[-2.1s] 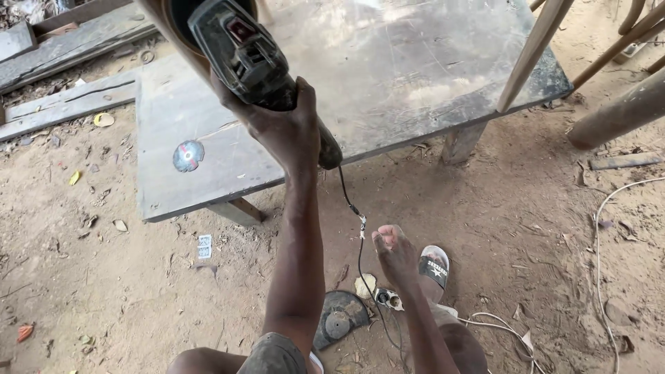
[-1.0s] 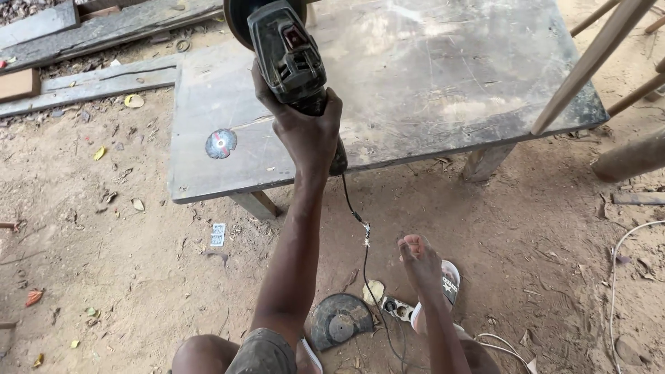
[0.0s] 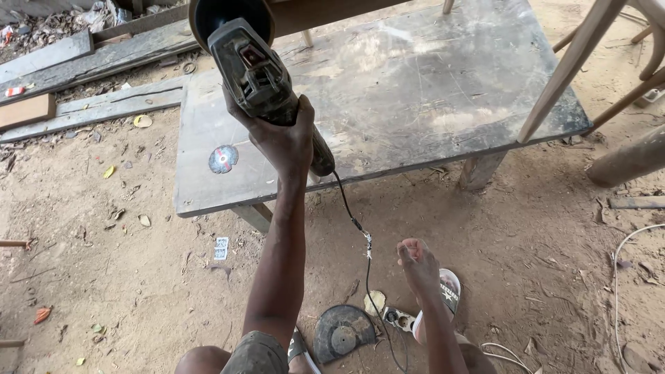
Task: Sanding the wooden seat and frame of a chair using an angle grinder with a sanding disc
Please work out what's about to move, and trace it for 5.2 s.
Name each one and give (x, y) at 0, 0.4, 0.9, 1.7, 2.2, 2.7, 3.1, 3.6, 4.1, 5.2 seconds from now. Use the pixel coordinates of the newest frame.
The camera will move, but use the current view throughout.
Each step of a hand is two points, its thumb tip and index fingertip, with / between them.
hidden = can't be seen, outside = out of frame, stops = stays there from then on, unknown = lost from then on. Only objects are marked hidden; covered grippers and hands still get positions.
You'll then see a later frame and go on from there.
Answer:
black corded angle grinder with sanding disc: (265, 88) (388, 60) (257, 85) (522, 16) (485, 14) (388, 32) (306, 56) (314, 72) (493, 10) (318, 55)
left hand: (302, 92)/(231, 73) (397, 94)/(351, 41) (293, 100)/(229, 72) (533, 23)/outside (481, 32)/outside (377, 68)/(350, 7) (308, 91)/(263, 36) (319, 101)/(281, 50) (474, 35)/outside (343, 72)/(311, 13)
right hand: (400, 246)/(402, 247) (405, 246)/(405, 246) (402, 245)/(403, 244) (410, 242)/(410, 242) (412, 241)/(412, 239) (413, 241)/(410, 241) (411, 242)/(409, 240) (409, 241)/(408, 240) (418, 238)/(416, 237) (418, 241)/(415, 239)

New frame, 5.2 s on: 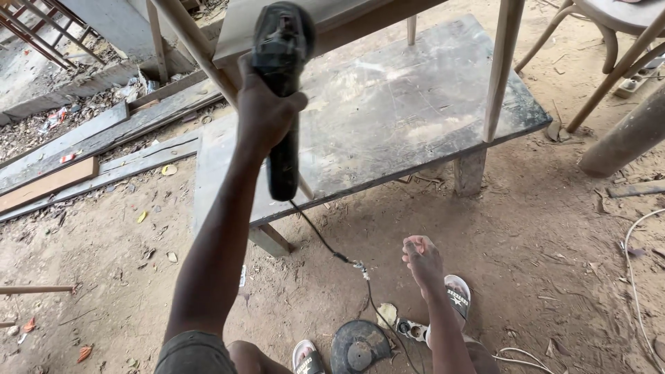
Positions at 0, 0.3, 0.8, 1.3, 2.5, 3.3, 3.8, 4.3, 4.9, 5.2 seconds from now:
black corded angle grinder with sanding disc: (281, 88) (284, 87) (433, 50) (341, 45) (219, 190) hidden hidden (225, 124) (193, 176) (181, 188)
left hand: (303, 99)/(271, 59) (311, 95)/(277, 67) (441, 40)/(413, 12) (365, 57)/(335, 8) (243, 189)/(207, 171) unknown
right hand: (406, 242)/(405, 242) (405, 241)/(404, 242) (412, 239)/(411, 243) (416, 241)/(415, 239) (418, 239)/(416, 240) (399, 231)/(407, 230) unknown

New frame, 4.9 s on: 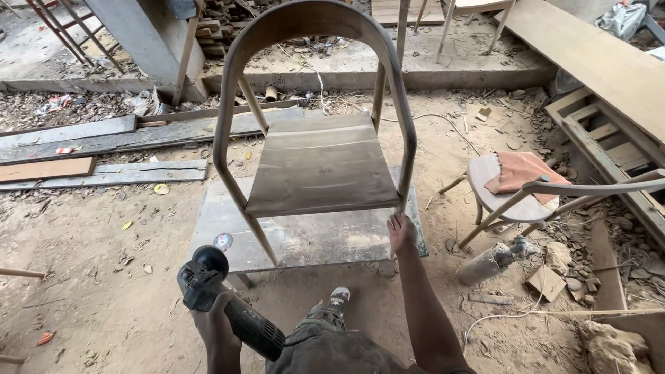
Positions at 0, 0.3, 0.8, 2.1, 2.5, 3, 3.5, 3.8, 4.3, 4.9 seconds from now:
black corded angle grinder with sanding disc: (223, 303) (215, 307) (219, 295) (284, 278) (269, 259) (261, 256) (327, 246) (365, 241) stops
left hand: (227, 294)/(214, 287) (220, 297)/(205, 292) (220, 288)/(206, 287) (274, 276)/(274, 262) (282, 252)/(255, 253) (274, 244)/(246, 243) (353, 238)/(323, 227) (380, 238)/(357, 221) (386, 240)/(365, 222) (385, 238)/(358, 221)
right hand: (404, 213)/(398, 212) (390, 208)/(386, 209) (391, 214)/(386, 215) (403, 147)/(400, 147) (401, 142)/(391, 142) (406, 148)/(396, 151) (409, 151)/(417, 134) (408, 156)/(424, 136) (410, 157)/(420, 139) (419, 162)/(416, 144)

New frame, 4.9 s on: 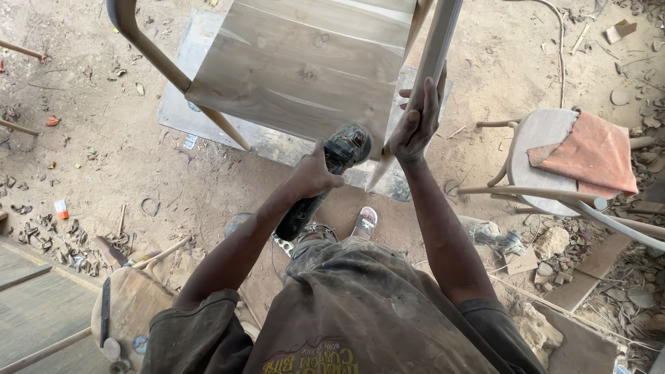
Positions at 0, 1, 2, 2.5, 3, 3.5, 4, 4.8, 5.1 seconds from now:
black corded angle grinder with sanding disc: (324, 177) (356, 121) (360, 100) (340, 150) (342, 95) (332, 127) (270, 151) (289, 186) (263, 178)
left hand: (344, 182)/(327, 144) (366, 147)/(363, 84) (363, 134)/(381, 58) (330, 163)/(367, 124) (344, 130)/(361, 60) (323, 133)/(353, 96) (289, 149)/(265, 112) (318, 187)/(301, 162) (283, 180)/(274, 152)
right hand: (415, 109)/(428, 74) (376, 141)/(394, 127) (371, 143)/(390, 128) (379, 144)/(394, 127) (374, 143)/(393, 128) (376, 145)/(392, 127) (373, 145)/(393, 130) stops

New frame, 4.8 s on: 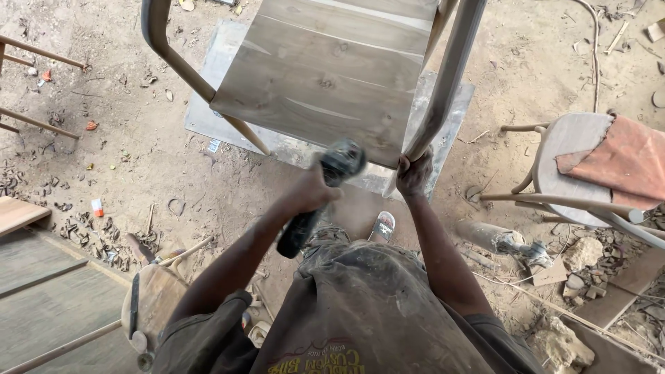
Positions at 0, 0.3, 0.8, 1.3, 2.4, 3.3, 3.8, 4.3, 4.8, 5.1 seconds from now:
black corded angle grinder with sanding disc: (320, 195) (295, 186) (258, 189) (289, 182) (211, 170) (232, 178) (303, 196) (277, 174) (219, 149) (221, 150)
left hand: (349, 196)/(332, 171) (315, 189)/(304, 162) (280, 182)/(270, 158) (293, 165)/(292, 162) (199, 148)/(210, 154) (234, 158)/(240, 165) (304, 171)/(312, 178) (282, 153)/(287, 157) (206, 125)/(219, 132) (215, 122)/(226, 134)
right hand: (399, 158)/(419, 142) (403, 158)/(423, 142) (351, 177)/(383, 179) (295, 193)/(294, 193) (209, 177)/(233, 161) (219, 186)/(251, 172) (307, 206)/(329, 193) (279, 182)/(291, 176) (218, 156)/(245, 143) (217, 156)/(244, 142)

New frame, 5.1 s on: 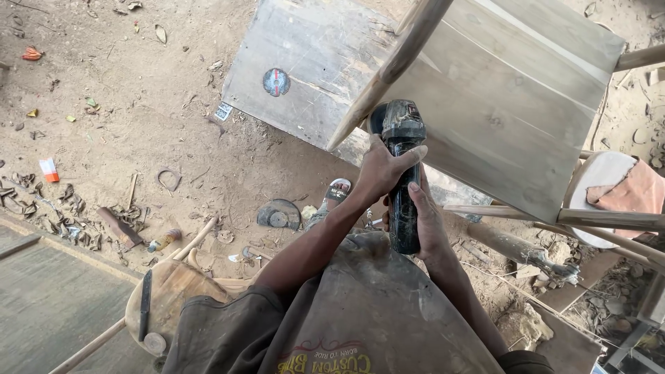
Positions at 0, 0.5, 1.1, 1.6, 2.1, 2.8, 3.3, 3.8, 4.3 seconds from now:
black corded angle grinder with sanding disc: (403, 171) (447, 190) (503, 217) (426, 180) (483, 211) (510, 225) (502, 231) (431, 192) (486, 237)
left hand: (433, 149)/(396, 148) (487, 171)/(443, 167) (554, 213)/(510, 200) (459, 164)/(420, 157) (506, 213)/(490, 195) (570, 238)/(525, 213) (545, 241)/(511, 220) (464, 186)/(441, 179) (522, 243)/(494, 219)
right hand: (413, 183)/(417, 161) (455, 203)/(459, 182) (509, 234)/(500, 223) (438, 197)/(434, 176) (496, 225)/(492, 213) (508, 234)/(508, 223) (505, 242)/(503, 231) (439, 205)/(439, 185) (493, 252)/(494, 236)

